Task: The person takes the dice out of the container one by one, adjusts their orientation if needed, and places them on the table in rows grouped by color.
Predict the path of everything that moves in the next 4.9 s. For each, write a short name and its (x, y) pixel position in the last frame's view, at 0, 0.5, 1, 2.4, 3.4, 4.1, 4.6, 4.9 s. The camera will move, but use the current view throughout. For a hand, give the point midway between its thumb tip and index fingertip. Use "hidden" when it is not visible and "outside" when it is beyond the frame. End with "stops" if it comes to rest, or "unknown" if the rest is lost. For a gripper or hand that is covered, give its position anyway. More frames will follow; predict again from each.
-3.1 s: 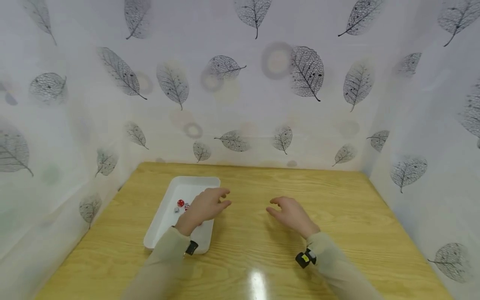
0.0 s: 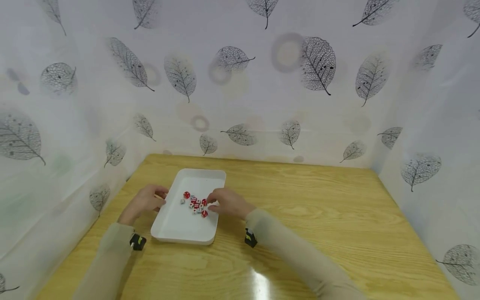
red die: (205, 214) (205, 213) (206, 212) (236, 185) stops
right hand: (207, 207) (204, 216) (206, 217) (234, 188) stops

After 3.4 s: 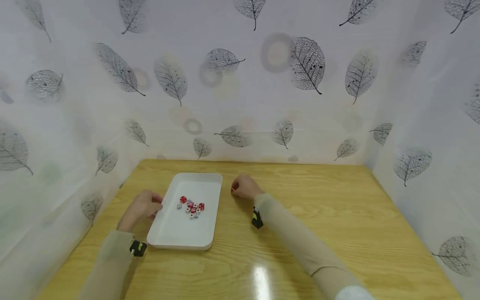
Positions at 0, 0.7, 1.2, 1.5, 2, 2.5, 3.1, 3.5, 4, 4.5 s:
right hand: (231, 193) (231, 193) (230, 194) (231, 192) (227, 188) (216, 188) (205, 189) (204, 189) (202, 196) (201, 204)

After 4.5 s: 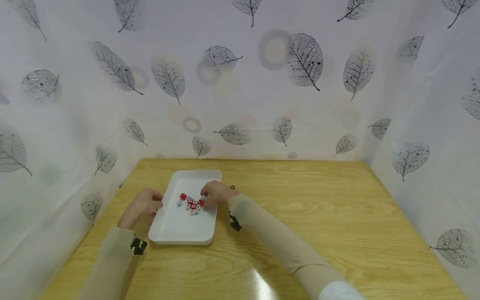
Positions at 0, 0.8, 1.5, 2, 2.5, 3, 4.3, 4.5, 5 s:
red die: (201, 203) (202, 202) (205, 201) (215, 188) (233, 184) (243, 185) (247, 188) stops
right hand: (201, 202) (199, 206) (202, 204) (212, 191) (230, 188) (240, 189) (245, 191) (246, 190) (252, 190)

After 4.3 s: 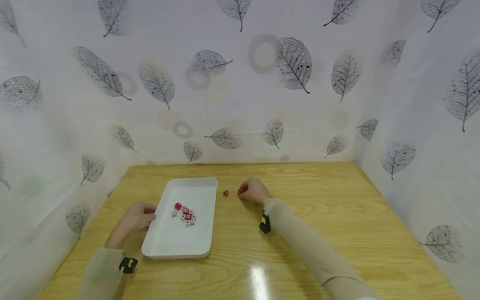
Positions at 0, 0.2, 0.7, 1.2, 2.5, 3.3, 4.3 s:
right hand: (238, 195) (239, 194) (246, 194) (249, 197) (228, 203) (199, 208) (187, 217)

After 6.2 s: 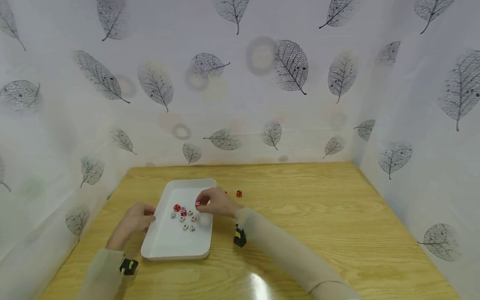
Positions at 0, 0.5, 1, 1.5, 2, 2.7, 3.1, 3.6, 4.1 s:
red die: (197, 203) (208, 202) (223, 201) (238, 197) (249, 195) (254, 193) stops
right hand: (195, 208) (206, 205) (221, 204) (236, 200) (248, 199) (252, 195) (255, 194) (253, 191) (235, 195)

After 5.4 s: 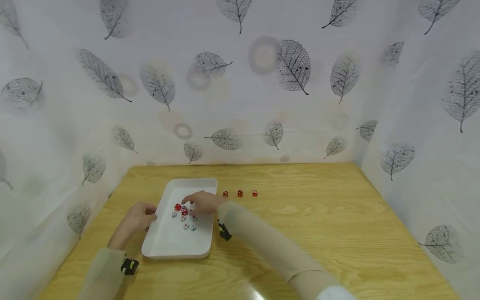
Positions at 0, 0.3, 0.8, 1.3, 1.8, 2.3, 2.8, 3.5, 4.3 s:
red die: (185, 212) (185, 212) (185, 212) (186, 212) (186, 206) (199, 201) (207, 199) (234, 197) (254, 194)
right hand: (184, 210) (182, 213) (183, 215) (185, 216) (185, 209) (196, 204) (206, 201) (232, 201) (252, 197)

